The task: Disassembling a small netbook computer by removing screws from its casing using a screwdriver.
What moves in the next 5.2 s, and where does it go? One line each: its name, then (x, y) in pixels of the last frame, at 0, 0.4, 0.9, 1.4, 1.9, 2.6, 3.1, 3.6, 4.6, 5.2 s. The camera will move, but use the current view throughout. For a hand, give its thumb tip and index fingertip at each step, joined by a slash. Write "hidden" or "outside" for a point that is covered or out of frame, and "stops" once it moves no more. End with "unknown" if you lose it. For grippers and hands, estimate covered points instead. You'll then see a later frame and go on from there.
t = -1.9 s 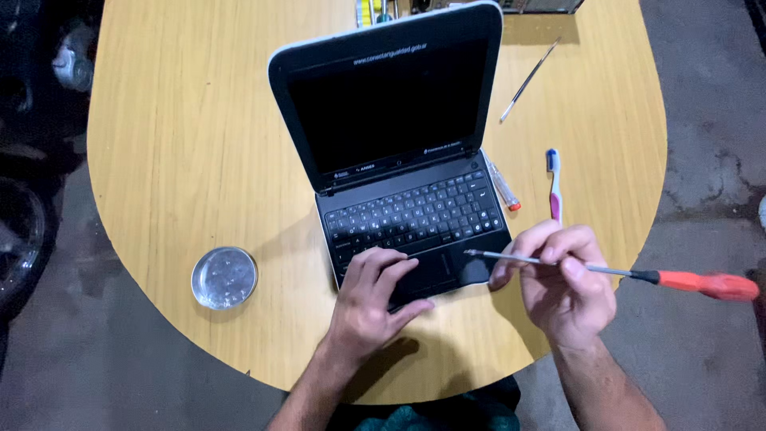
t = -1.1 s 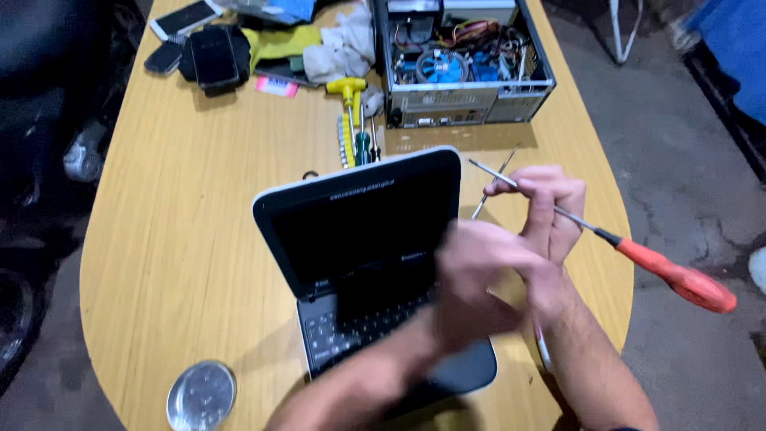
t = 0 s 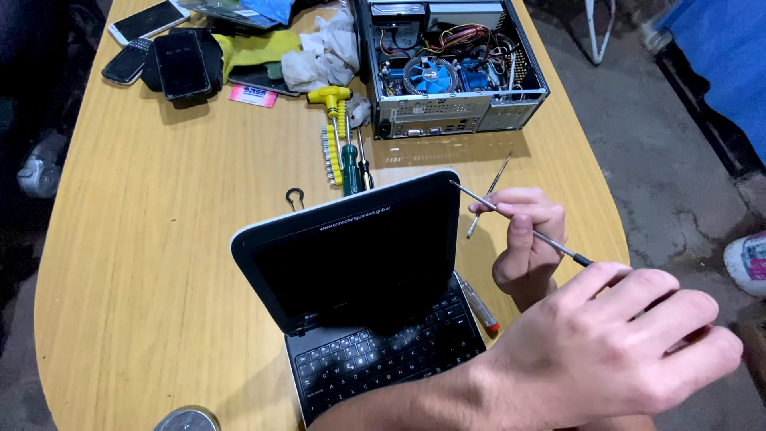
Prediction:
long screwdriver with orange-red handle: (586, 263) (576, 259) (681, 315) (581, 255) (580, 267) (582, 273) (575, 280) (579, 280) (576, 281) (585, 278)
left hand: (687, 332)/(691, 342) (668, 291)/(668, 333) (669, 327)/(687, 297) (413, 182)/(404, 180) (414, 186)/(409, 191) (416, 186)/(413, 189) (415, 187)/(411, 192) (413, 183)/(409, 193) (414, 184)/(410, 189) (411, 182)/(409, 184)
right hand: (523, 213)/(502, 207) (506, 212)/(497, 206) (679, 335)/(726, 347) (682, 344)/(725, 332) (693, 369)/(714, 370) (688, 370)/(718, 380) (658, 362)/(720, 358) (682, 398)/(702, 383) (654, 360)/(711, 382) (648, 358)/(722, 373)

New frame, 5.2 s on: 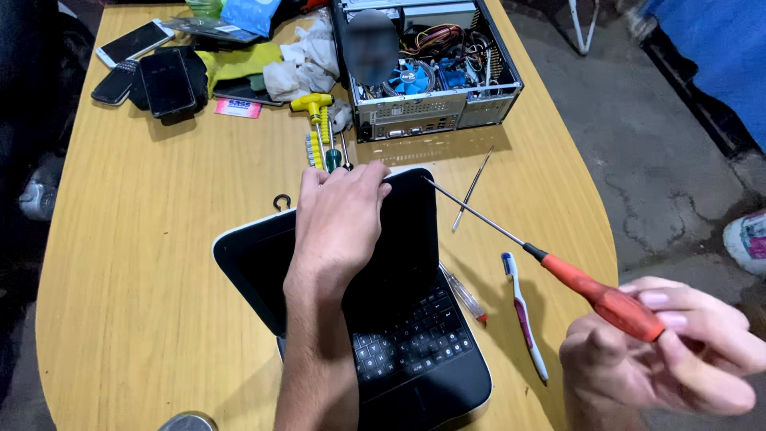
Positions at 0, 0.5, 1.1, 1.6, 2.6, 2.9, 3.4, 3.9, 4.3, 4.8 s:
long screwdriver with orange-red handle: (551, 263) (559, 246) (542, 243) (546, 258) (531, 244) (536, 242) (536, 253) (536, 254) (536, 251) (539, 248)
left hand: (390, 183)/(390, 185) (387, 182)/(384, 185) (460, 195)/(442, 194) (426, 202)/(439, 141) (406, 185)/(402, 169) stops
right hand: (608, 334)/(678, 344) (622, 298)/(692, 337) (598, 307)/(676, 321) (611, 321)/(664, 338) (627, 313)/(651, 332) (634, 319)/(661, 317) (611, 329)/(663, 321) (630, 341)/(664, 322) (609, 325)/(671, 331) (622, 322)/(663, 338)

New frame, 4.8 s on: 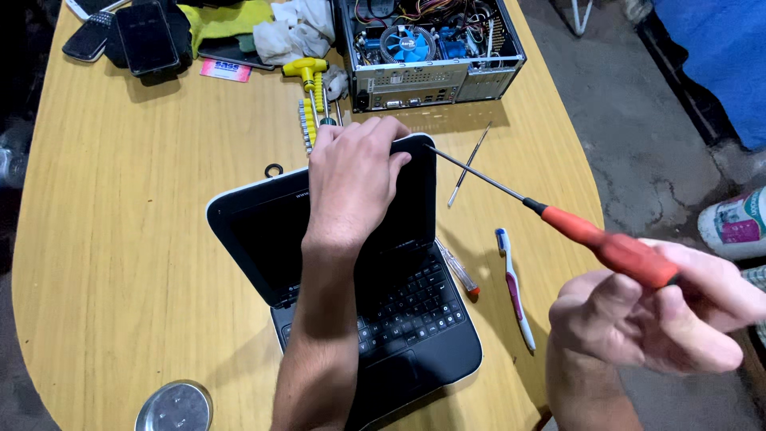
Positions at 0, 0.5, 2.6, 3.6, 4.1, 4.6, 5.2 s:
long screwdriver with orange-red handle: (551, 214) (555, 218) (506, 270) (347, 332) (309, 343) (297, 349) (326, 332)
left hand: (410, 156)/(404, 137) (416, 165)/(418, 126) (119, 403)/(122, 393) outside outside outside outside
right hand: (633, 287)/(671, 302) (643, 270)/(690, 281) (547, 284)/(536, 250) (370, 321)/(371, 288) (330, 327)/(336, 305) (314, 333)/(326, 300) (348, 316)/(349, 290)

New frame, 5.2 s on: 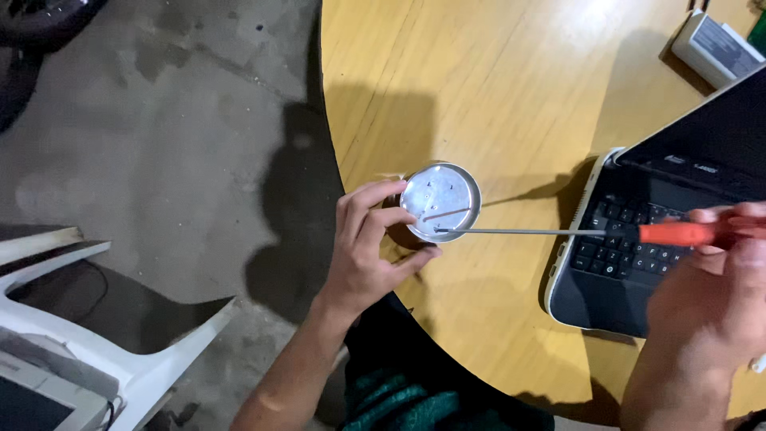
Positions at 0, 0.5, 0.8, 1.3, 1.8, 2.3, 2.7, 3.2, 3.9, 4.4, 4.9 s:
long screwdriver with orange-red handle: (646, 233) (761, 296) outside outside outside outside outside outside outside outside outside
left hand: (443, 250)/(411, 218) (549, 302)/(544, 273) (609, 320)/(606, 315) (688, 358)/(691, 351) (705, 372)/(706, 362) (691, 370)/(696, 364) (694, 387)/(720, 348) outside outside outside outside
right hand: (749, 248)/(744, 217) outside outside outside outside outside outside outside unknown

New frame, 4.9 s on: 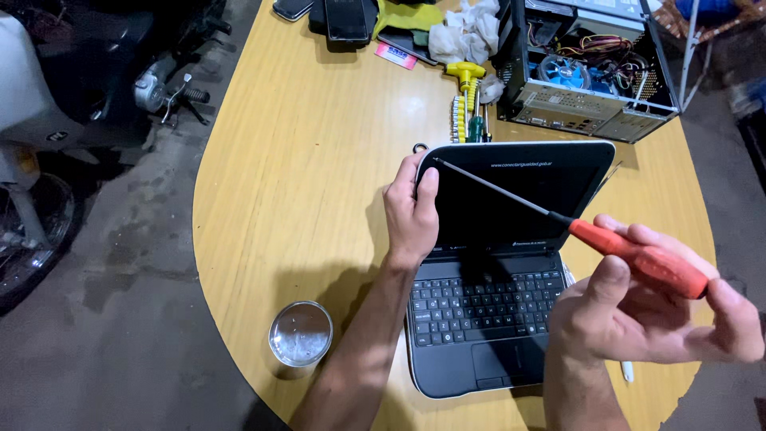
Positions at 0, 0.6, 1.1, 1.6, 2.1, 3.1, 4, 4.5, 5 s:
long screwdriver with orange-red handle: (577, 227) (540, 250) (527, 251) (517, 257) (522, 258) (513, 264) (500, 268) (508, 272) (506, 266)
right hand: (621, 259)/(716, 284) (607, 335)/(646, 348) (611, 365)/(625, 333) (565, 319)/(616, 350) (575, 347)/(623, 362) (551, 316)/(591, 370) (551, 349)/(572, 378) (535, 321)/(581, 378) (525, 333)/(582, 365)

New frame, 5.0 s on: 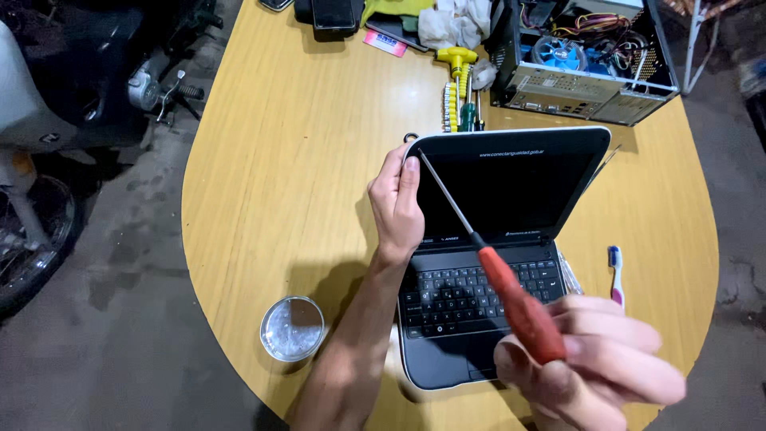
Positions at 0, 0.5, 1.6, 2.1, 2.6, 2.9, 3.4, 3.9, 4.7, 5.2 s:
long screwdriver with orange-red handle: (488, 256) (485, 255) (475, 260) (478, 258) (489, 262) (485, 259) (490, 261) (485, 262) (480, 266) (477, 270)
right hand: (509, 326)/(563, 359) (547, 331)/(552, 358) (501, 336)/(528, 361) (504, 355)/(529, 366) (508, 323)/(560, 380) (533, 353)/(550, 379) (543, 362)/(552, 367) (537, 362)/(553, 371) (531, 359)/(544, 374) (516, 350)/(542, 379)

